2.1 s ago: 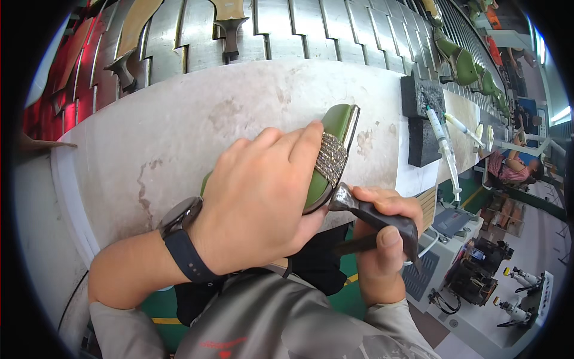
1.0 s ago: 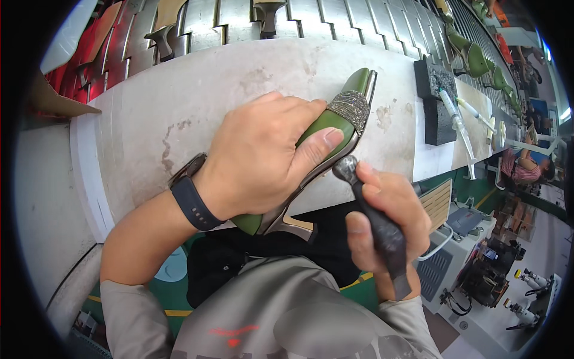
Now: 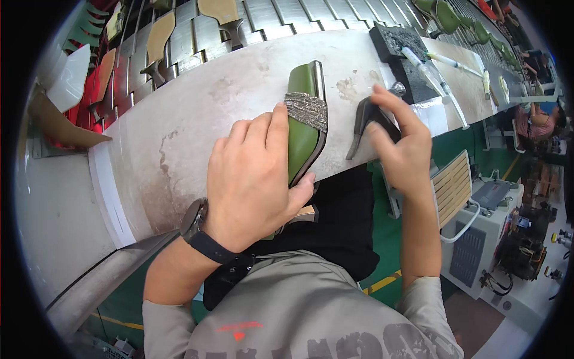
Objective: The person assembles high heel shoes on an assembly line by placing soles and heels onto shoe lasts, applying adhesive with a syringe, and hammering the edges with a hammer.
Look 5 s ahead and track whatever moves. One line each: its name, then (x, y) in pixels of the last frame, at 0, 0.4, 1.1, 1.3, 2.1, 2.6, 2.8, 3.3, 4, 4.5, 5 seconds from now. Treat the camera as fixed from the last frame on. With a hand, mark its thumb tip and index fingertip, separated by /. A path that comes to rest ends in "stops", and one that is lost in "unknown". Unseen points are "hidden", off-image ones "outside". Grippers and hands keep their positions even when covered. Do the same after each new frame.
silver high heel shoe on green last: (299, 153) (296, 158) (291, 159) (290, 160) (287, 162) (277, 159) (269, 158) (222, 110) (214, 216) (172, 236) (219, 162)
cobbler's hammer: (370, 115) (374, 117) (374, 117) (374, 117) (374, 117) (374, 117) (374, 117) (382, 134) outside outside (323, 262)
green-tipped glue syringe: (423, 70) (423, 76) (329, 216) (328, 217) (323, 223) (443, 102) (427, 90) (423, 81) stops
right hand: (379, 119)/(380, 90) (412, 83)/(416, 55) (302, 307)/(326, 240) (300, 305)/(324, 242) (297, 307)/(319, 247) (471, 120)/(442, 91) (457, 96)/(425, 78) (360, 116)/(362, 91) outside outside (305, 257)/(303, 237)

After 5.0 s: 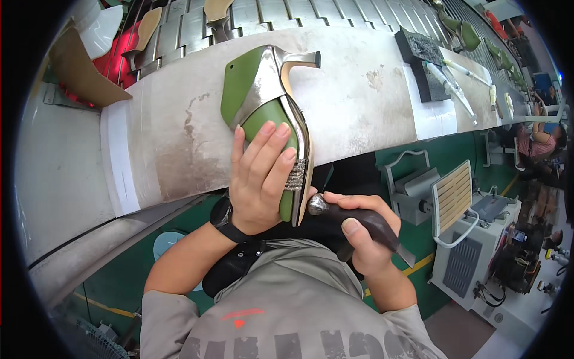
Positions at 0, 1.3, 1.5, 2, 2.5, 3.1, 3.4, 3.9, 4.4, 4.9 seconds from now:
silver high heel shoe on green last: (274, 117) (273, 119) (271, 121) (273, 124) (277, 135) (269, 121) (268, 119) (279, 129) (276, 119) (284, 121)
cobbler's hammer: (363, 223) (362, 264) (376, 224) (373, 126) (350, 92) (371, 114) (374, 134) (350, 90) (352, 73) (376, 61)
left hand: (312, 182)/(291, 147) (314, 186)/(294, 154) (308, 183)/(295, 155) (299, 185)/(298, 172) (309, 194)/(307, 183) (310, 186)/(292, 157) (296, 177)/(297, 165) (310, 182)/(309, 172) (298, 181)/(304, 161) (286, 63)/(291, 50)
right hand: (345, 218)/(344, 199) (323, 258)/(322, 237) (350, 233)/(345, 205) (355, 139)/(344, 122) (327, 100)/(327, 96) (340, 120)/(336, 103) (351, 148)/(340, 130) (329, 96)/(324, 86) (313, 86)/(313, 82) (442, 48)/(409, 44)

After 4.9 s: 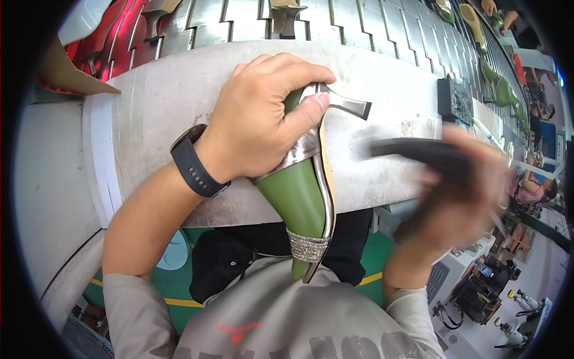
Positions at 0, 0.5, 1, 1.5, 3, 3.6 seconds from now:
silver high heel shoe on green last: (294, 171) (289, 171) (286, 171) (297, 164) (309, 162) (296, 167)
cobbler's hammer: (430, 160) (374, 157) (381, 267) (388, 257) (406, 123) (406, 123)
green-tipped glue syringe: (466, 143) (466, 143) (466, 143) (466, 143) (452, 195) (344, 240)
left hand: (312, 95)/(320, 76) (303, 92)/(311, 72) (301, 94)/(306, 72) (313, 87)/(319, 68) (322, 88)/(327, 73) (318, 89)/(321, 72)
right hand: (500, 174)/(472, 150) (388, 123)/(360, 126) (395, 273)/(378, 253) (417, 260)/(390, 245) (437, 205)/(457, 153) (315, 316)/(338, 229)

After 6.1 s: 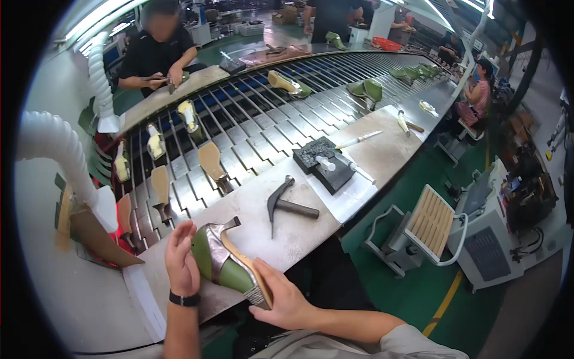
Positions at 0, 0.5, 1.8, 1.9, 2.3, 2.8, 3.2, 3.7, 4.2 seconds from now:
silver high heel shoe on green last: (229, 265) (193, 282) (127, 287) stops
silver shoe upper on green last: (188, 117) (188, 117) (192, 117) (195, 122) (180, 234) (192, 261) (185, 257) (191, 262) (176, 246)
tan sole with silver heel: (213, 165) (213, 165) (222, 181) (223, 181) (227, 197) (244, 208) (242, 205) (259, 221) (283, 259)
left hand: (196, 240)/(195, 224) (178, 277)/(165, 263) (199, 128)/(185, 128) (197, 133)/(186, 132) (181, 279)/(162, 252) (201, 294)/(179, 278) (196, 293)/(174, 275) (198, 242)/(182, 225) (164, 242)/(160, 217)
right hand: (252, 303)/(259, 258) (235, 294)/(229, 265) (225, 184)/(229, 183) (225, 190)/(230, 179) (223, 208)/(224, 209) (242, 224)/(247, 216) (237, 218)/(256, 233) (282, 259)/(283, 249) (286, 297)/(278, 298)

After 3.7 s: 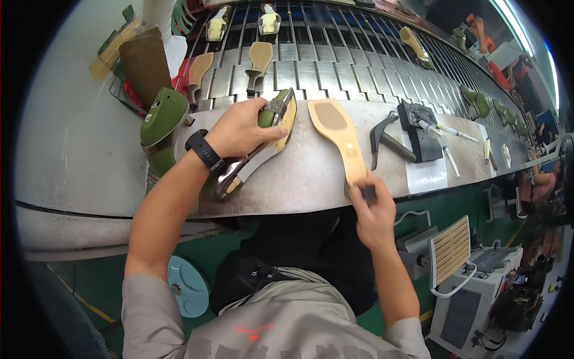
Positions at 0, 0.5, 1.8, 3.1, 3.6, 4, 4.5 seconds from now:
silver shoe upper on green last: (260, 144) (276, 114) (286, 128) (285, 165) (312, 156) (308, 168) (323, 169)
tan sole with silver heel: (343, 144) (337, 193) (331, 226) (299, 220) (323, 206) (349, 170) (363, 164)
left hand: (280, 128)/(267, 103) (259, 103)/(263, 77) (267, 69)/(284, 52) (290, 190)/(317, 137) (261, 139)/(348, 135) (308, 82)/(356, 90) (345, 131)/(366, 90)
right hand: (353, 193)/(358, 183) (326, 231)/(314, 228) (333, 238)/(318, 231) (315, 235)/(292, 234) (345, 221)/(314, 223) (373, 173)/(334, 169) (386, 167)/(348, 169)

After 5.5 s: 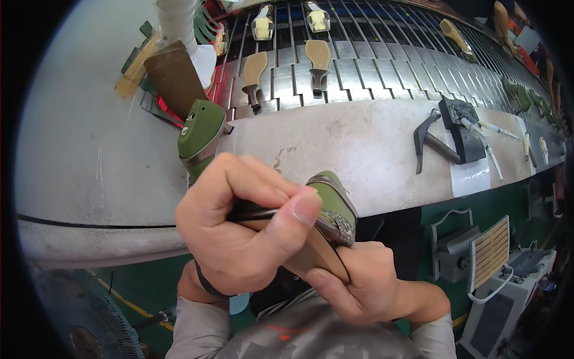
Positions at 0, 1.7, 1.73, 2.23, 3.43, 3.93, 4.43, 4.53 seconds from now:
silver shoe upper on green last: (327, 211) (316, 181) (321, 180) (401, 172) (322, 162) (318, 166) (336, 174) (336, 176)
tan sole with silver heel: (314, 253) (298, 214) (301, 214) (405, 191) (334, 187) (330, 188) (357, 174) (358, 175)
left hand: (306, 194)/(269, 195) (257, 141)/(254, 142) (268, 143)/(263, 144) (311, 136)/(345, 150) (300, 111)/(351, 140) (300, 114)/(350, 141) (351, 92)/(358, 109) (349, 89)/(361, 108)
right hand: (306, 272)/(318, 267) (325, 220)/(347, 213) (327, 221)/(351, 210) (458, 177)/(451, 160) (342, 177)/(344, 158) (345, 178)/(339, 156) (354, 138)/(361, 131) (352, 139)/(359, 143)

